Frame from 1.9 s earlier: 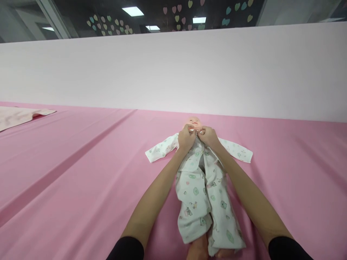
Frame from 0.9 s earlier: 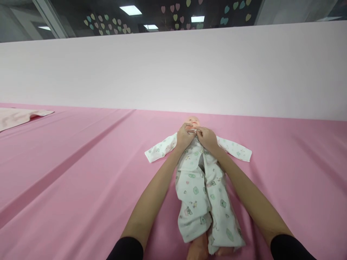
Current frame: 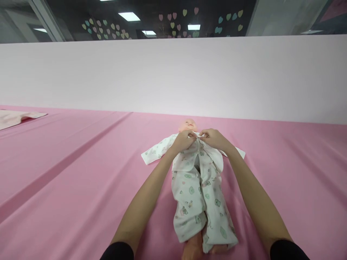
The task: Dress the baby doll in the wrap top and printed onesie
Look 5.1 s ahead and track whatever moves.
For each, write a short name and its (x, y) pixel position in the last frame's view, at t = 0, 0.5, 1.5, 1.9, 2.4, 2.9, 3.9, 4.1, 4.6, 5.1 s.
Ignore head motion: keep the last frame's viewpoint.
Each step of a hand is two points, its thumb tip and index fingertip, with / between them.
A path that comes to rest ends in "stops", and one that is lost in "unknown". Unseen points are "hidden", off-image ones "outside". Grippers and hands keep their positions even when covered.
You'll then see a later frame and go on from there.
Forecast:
left hand: (194, 139)/(197, 140) (196, 138)/(196, 136) (194, 140)/(195, 133) (197, 152)/(198, 154) (195, 148)/(197, 151) (195, 145)/(197, 139) (193, 148)/(198, 144) (192, 151)/(197, 145) (190, 151)/(196, 147) (188, 151)/(195, 147)
right hand: (201, 138)/(199, 139) (202, 137)/(198, 139) (198, 137)/(199, 138) (204, 150)/(208, 153) (202, 152)/(202, 153) (203, 148)/(199, 150) (197, 153)/(198, 155) (196, 156)/(197, 157) (198, 155)/(198, 156) (194, 154)/(193, 154)

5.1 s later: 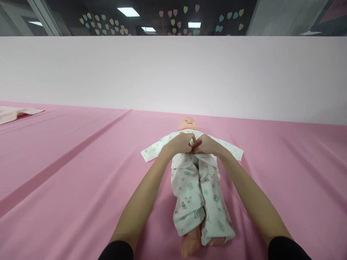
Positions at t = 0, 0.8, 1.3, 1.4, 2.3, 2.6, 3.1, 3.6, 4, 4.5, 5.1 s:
white printed wrap top: (194, 152) (193, 152) (194, 152) (193, 152) (194, 151) (194, 152) (194, 152) (193, 151) (189, 145) (189, 142) (191, 147)
left hand: (188, 148)/(195, 145) (188, 149)/(196, 145) (187, 148)/(196, 145) (187, 148)/(196, 144) (190, 148)/(197, 145) (191, 148)/(196, 144) (198, 150)/(195, 145) (197, 153)/(191, 146) (190, 149)/(182, 157) (189, 160)/(187, 164) (188, 134)/(188, 141)
right hand: (193, 152)/(192, 152) (194, 153)/(194, 153) (194, 152)/(193, 152) (195, 152)/(193, 152) (196, 148)/(197, 148) (197, 148)/(198, 148) (197, 145)/(199, 146) (194, 148)/(194, 147) (190, 150)/(197, 145) (200, 164)/(209, 162) (196, 130)/(194, 134)

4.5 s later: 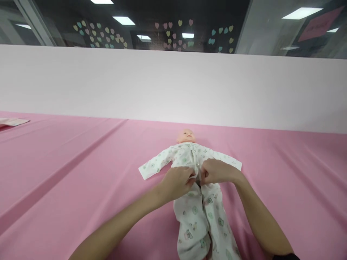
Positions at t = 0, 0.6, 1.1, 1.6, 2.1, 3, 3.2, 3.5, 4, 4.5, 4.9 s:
white printed wrap top: (191, 160) (193, 165) (191, 167) (191, 168) (191, 168) (191, 168) (191, 168) (191, 168) (191, 168) (193, 169) (194, 167)
left hand: (193, 180)/(190, 184) (190, 153)/(190, 159) (190, 143)/(191, 144) (188, 143)/(188, 145) (188, 145)/(188, 146) (188, 144)/(188, 145) (188, 144)/(189, 145) (188, 144)/(189, 145) (188, 143)/(189, 145) (192, 152)/(196, 145) (192, 151)/(197, 144)
right hand: (203, 184)/(213, 183) (197, 147)/(196, 150) (194, 144)/(191, 144) (195, 144)/(193, 145) (194, 144)/(193, 146) (193, 146)/(194, 147) (193, 146)/(194, 147) (193, 146)/(194, 147) (194, 145)/(192, 148) (199, 155)/(196, 156) (197, 153)/(198, 156)

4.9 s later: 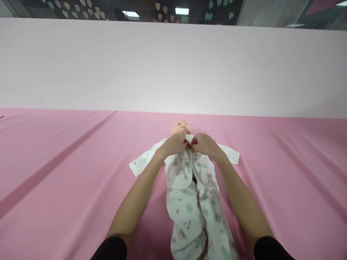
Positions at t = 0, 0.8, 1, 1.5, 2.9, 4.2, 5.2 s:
left hand: (185, 144)/(191, 136) (186, 141)/(190, 132) (187, 140)/(190, 131) (189, 148)/(196, 142) (188, 158)/(201, 147) (189, 156)/(201, 142) (155, 134)/(157, 123)
right hand: (192, 147)/(193, 150) (192, 144)/(189, 146) (194, 144)/(188, 140) (197, 151)/(199, 154) (196, 160)/(199, 163) (196, 161)/(198, 161) (222, 138)/(223, 138)

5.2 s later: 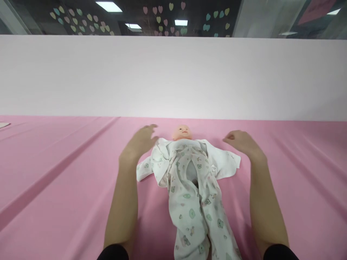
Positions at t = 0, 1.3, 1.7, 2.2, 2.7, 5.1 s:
white printed baby pants: (198, 206) (205, 226) (201, 229) (201, 234) (215, 235) outside
left hand: (158, 139)/(159, 129) (198, 201)/(191, 191) (201, 221)/(192, 209) outside/(197, 214) outside unknown
right hand: (223, 142)/(224, 142) (202, 206)/(203, 189) (206, 208)/(204, 206) (205, 226)/(203, 207) outside/(215, 233) outside

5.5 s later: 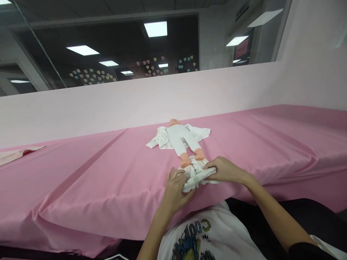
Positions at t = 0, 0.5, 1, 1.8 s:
white printed baby pants: (197, 174) (203, 207) (196, 190) (197, 184)
left hand: (195, 189)/(192, 184) (177, 196)/(179, 194) (180, 175)/(182, 165) (168, 158)/(162, 161)
right hand: (206, 178)/(210, 179) (203, 191)/(210, 183) (194, 151)/(196, 153) (214, 148)/(226, 148)

